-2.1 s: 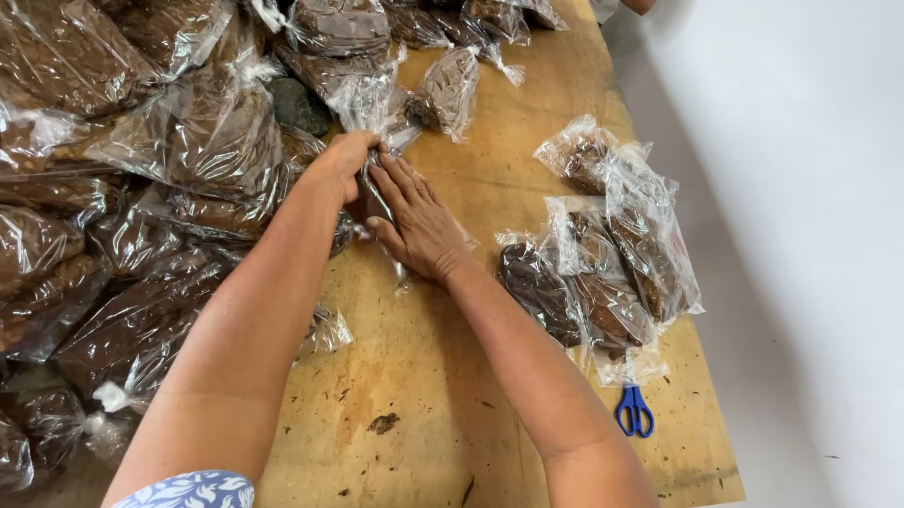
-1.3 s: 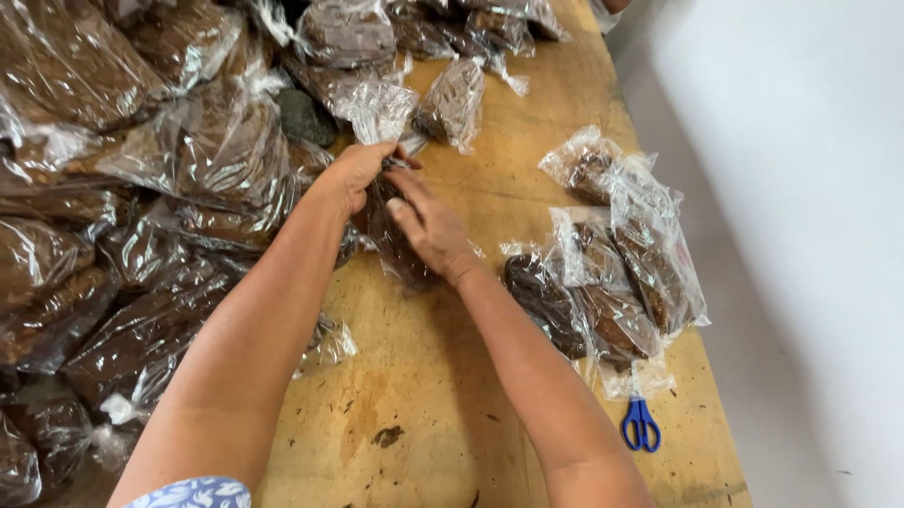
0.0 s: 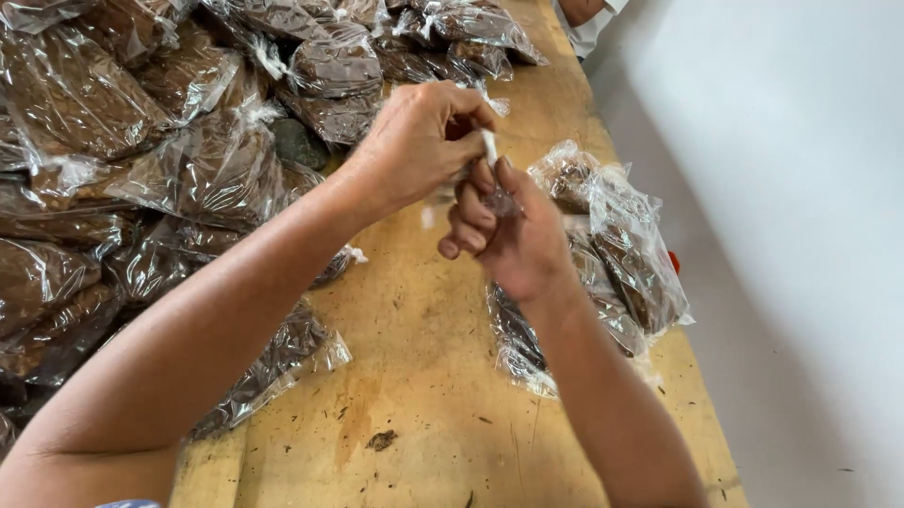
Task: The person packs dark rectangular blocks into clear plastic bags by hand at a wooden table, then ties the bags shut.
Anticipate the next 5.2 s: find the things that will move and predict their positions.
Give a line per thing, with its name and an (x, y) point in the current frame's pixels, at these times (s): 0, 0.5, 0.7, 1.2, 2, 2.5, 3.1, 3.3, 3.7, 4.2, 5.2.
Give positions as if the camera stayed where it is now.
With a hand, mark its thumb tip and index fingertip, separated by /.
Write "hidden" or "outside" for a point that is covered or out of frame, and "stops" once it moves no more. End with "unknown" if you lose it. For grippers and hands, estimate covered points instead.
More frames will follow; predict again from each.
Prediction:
brown block in clear plastic bag: (459, 190) (478, 269) (479, 255) (436, 224) (430, 168) (426, 207) (442, 174) (443, 211) (418, 236) (243, 112) (167, 125)
left hand: (480, 140)/(490, 140) (463, 183)/(463, 169) (445, 178)/(451, 172) (436, 124)/(431, 115) (439, 138)/(441, 130) (436, 136)/(439, 142) (458, 222)/(444, 137) (451, 216)/(446, 184) (432, 237)/(431, 214) (242, 88)/(231, 76) (348, 122)/(319, 89)
right hand: (502, 162)/(491, 198) (449, 178)/(436, 176) (442, 178)/(438, 166) (443, 112)/(447, 124) (447, 147)/(445, 141) (445, 157)/(439, 132) (494, 126)/(491, 129) (522, 131)/(520, 130) (512, 154)/(509, 153) (402, 225)/(401, 218) (398, 235)/(396, 231)

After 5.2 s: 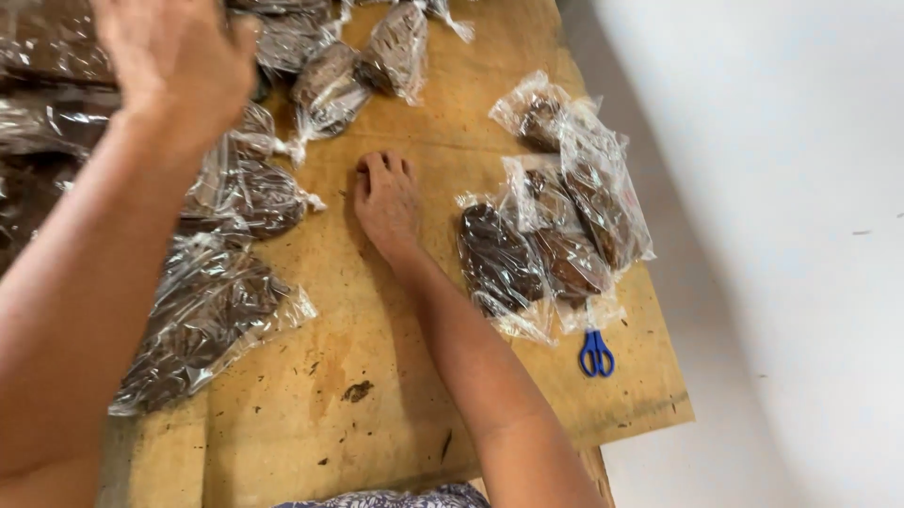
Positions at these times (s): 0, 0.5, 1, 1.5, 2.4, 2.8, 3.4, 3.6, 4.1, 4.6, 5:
dark rectangular block in clear plastic bag: (500, 260) (500, 260) (442, 251) (327, 266) (382, 278) (322, 281) (418, 146) (442, 133) (454, 125) (420, 176) (378, 243)
left hand: (297, 39)/outside (335, 133)/(324, 93) (329, 145)/(325, 104) (332, 142)/(325, 96) (338, 137)/(324, 93) (443, 227)/(446, 179) (354, 57)/(387, 92) (408, 154)/(391, 135) (414, 130)/(403, 114) (400, 121)/(399, 116) (415, 114)/(431, 122)
right hand: (364, 178)/(361, 173) (369, 170)/(367, 166) (468, 236)/(492, 208) (452, 238)/(436, 209) (488, 240)/(481, 234) (490, 107)/(493, 93) (477, 109)/(475, 111) (501, 115)/(498, 119) (500, 115)/(497, 115) (499, 62)/(502, 63) (441, 69)/(444, 47)

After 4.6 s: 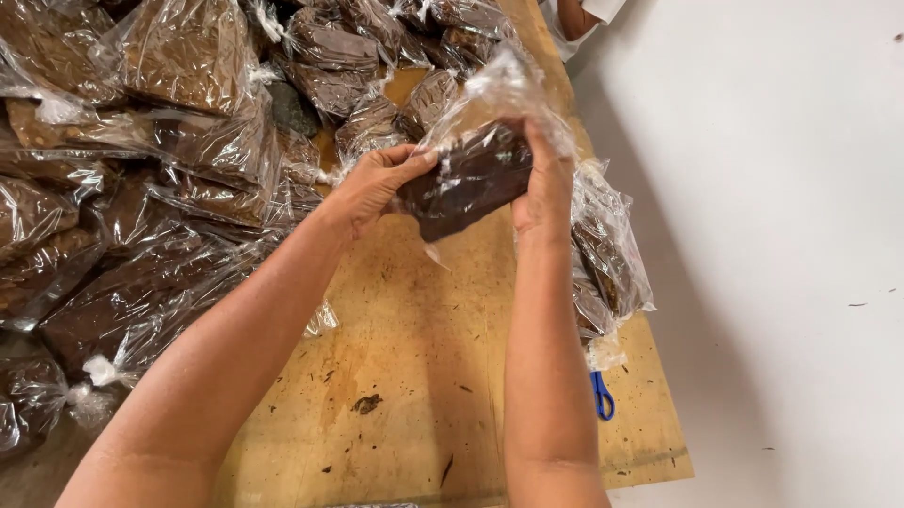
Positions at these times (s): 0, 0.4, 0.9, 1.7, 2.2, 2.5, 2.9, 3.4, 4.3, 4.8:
dark rectangular block in clear plastic bag: (469, 181) (448, 218) (424, 220) (401, 238) (402, 240) (404, 243) (405, 241) (402, 245) (411, 242) (415, 245)
left hand: (435, 159)/(433, 156) (448, 154)/(460, 163) (406, 140)/(392, 143) (394, 166)/(383, 173) (395, 175)/(390, 188) (391, 169)/(383, 185) (392, 173)/(387, 186) (400, 177)/(393, 192) (411, 155)/(414, 158) (436, 217)/(423, 205)
right hand: (522, 119)/(524, 121) (475, 119)/(479, 103) (429, 199)/(442, 183) (366, 234)/(370, 193) (370, 242)/(376, 201) (406, 213)/(390, 197) (381, 224)/(399, 196) (381, 224)/(398, 196) (423, 178)/(439, 176) (461, 166)/(458, 173)

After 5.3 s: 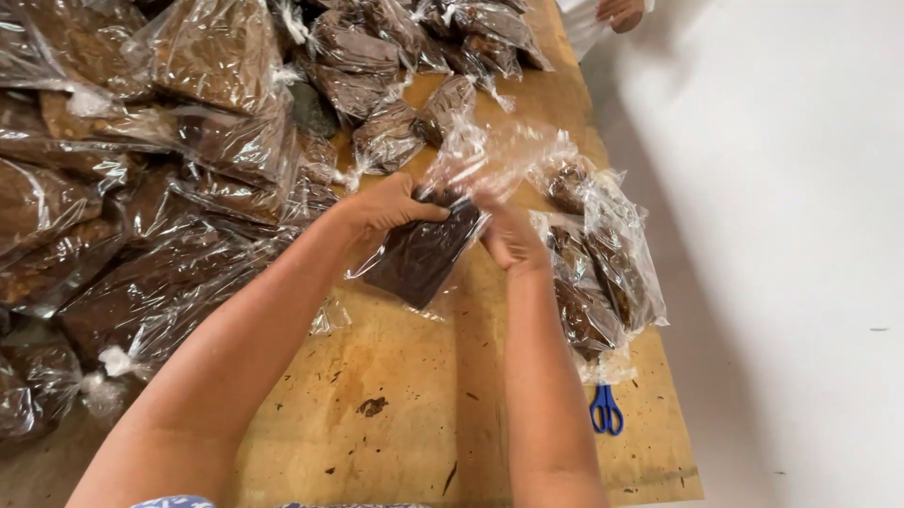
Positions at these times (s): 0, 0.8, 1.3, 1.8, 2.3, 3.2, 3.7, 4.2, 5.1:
dark rectangular block in clear plastic bag: (424, 251) (420, 247) (426, 283) (453, 320) (445, 234) (410, 255) (386, 253) (462, 191) (441, 214)
left hand: (449, 217)/(442, 212) (448, 218)/(426, 214) (451, 245)/(445, 238) (491, 252)/(492, 261) (482, 214)/(489, 205) (465, 194)/(472, 223) (451, 209)/(431, 221) (475, 152)/(489, 140) (450, 147)/(447, 131)
right hand: (528, 158)/(504, 164) (526, 149)/(505, 142) (454, 202)/(447, 189) (446, 223)/(441, 210) (435, 151)/(426, 156) (495, 126)/(443, 83) (469, 208)/(457, 199) (499, 156)/(479, 194) (457, 140)/(461, 128)

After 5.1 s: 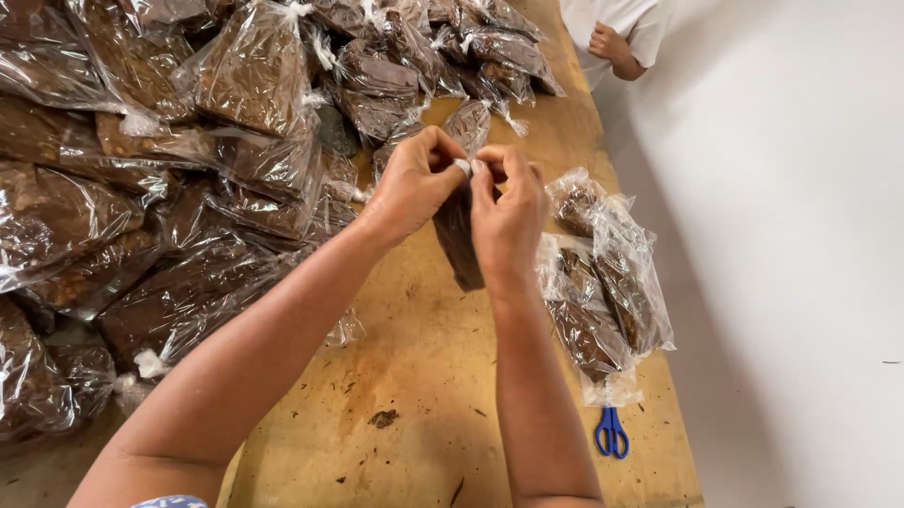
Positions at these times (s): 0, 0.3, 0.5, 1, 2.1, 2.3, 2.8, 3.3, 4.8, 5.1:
dark rectangular block in clear plastic bag: (459, 237) (462, 190) (458, 190) (446, 232) (453, 201) (461, 204) (390, 195) (359, 160) stops
long brown block in clear plastic bag: (633, 285) (633, 285) (633, 285) (633, 285) (633, 285) (633, 285) (633, 285) (633, 285) (633, 285) (619, 260)
left hand: (470, 175)/(468, 160) (450, 160)/(457, 146) (445, 160)/(452, 151) (449, 171)/(449, 167) (472, 234)/(458, 176) (463, 224)/(460, 190) (414, 179)/(395, 157) (410, 188)/(397, 148) stops
right hand: (478, 169)/(482, 158) (452, 177)/(458, 165) (443, 178)/(450, 167) (456, 179)/(452, 175) (500, 177)/(498, 174) (514, 174)/(514, 174) (467, 202)/(475, 194) (444, 220)/(454, 208) (481, 200)/(483, 189) (645, 218)/(651, 202)

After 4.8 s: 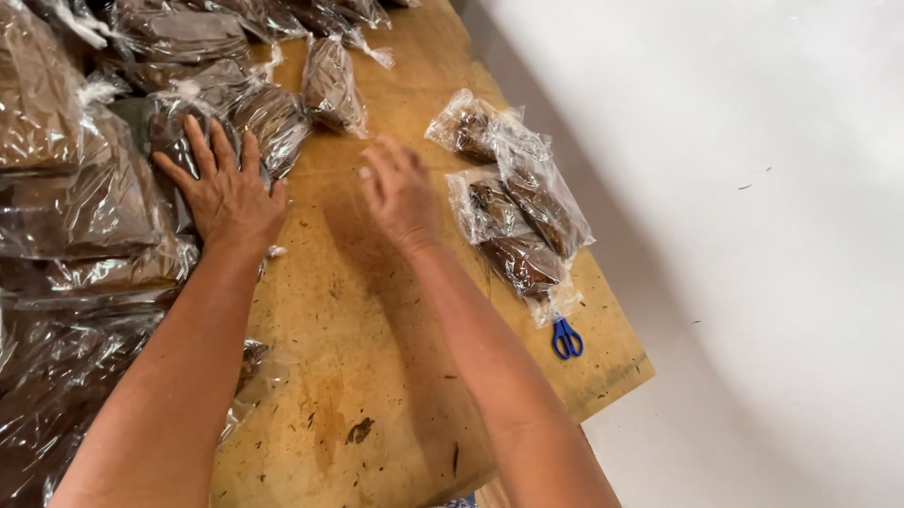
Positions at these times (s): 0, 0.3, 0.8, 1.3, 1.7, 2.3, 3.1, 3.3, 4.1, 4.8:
reddish-brown block in clear plastic bag: (520, 257) (520, 257) (484, 255) (428, 289) (431, 303) (431, 296) (430, 293) (411, 289) (386, 258) (373, 274)
long brown block in clear plastic bag: (544, 199) (529, 183) (521, 205) (456, 221) (477, 219) (477, 219) (456, 233) (454, 236) (468, 254) (468, 254)
small brown block in clear plastic bag: (469, 131) (469, 131) (454, 135) (454, 146) (496, 179) stops
left hand: (283, 183)/(247, 128) (284, 183)/(248, 129) (284, 185)/(250, 139) (283, 183)/(248, 137) (286, 183)/(250, 131) (328, 169)/(305, 132) (396, 253)/(388, 250) (353, 264)/(345, 261) (390, 201)/(404, 211) (396, 208)/(370, 211)
right hand: (373, 168)/(371, 155) (542, 132)/(542, 112) (473, 158)/(482, 143) (452, 144)/(469, 138) (377, 249)/(379, 205) (398, 226)/(390, 220) (459, 148)/(462, 149) (457, 145)/(461, 147) (470, 138)/(460, 136) (407, 161)/(405, 167)

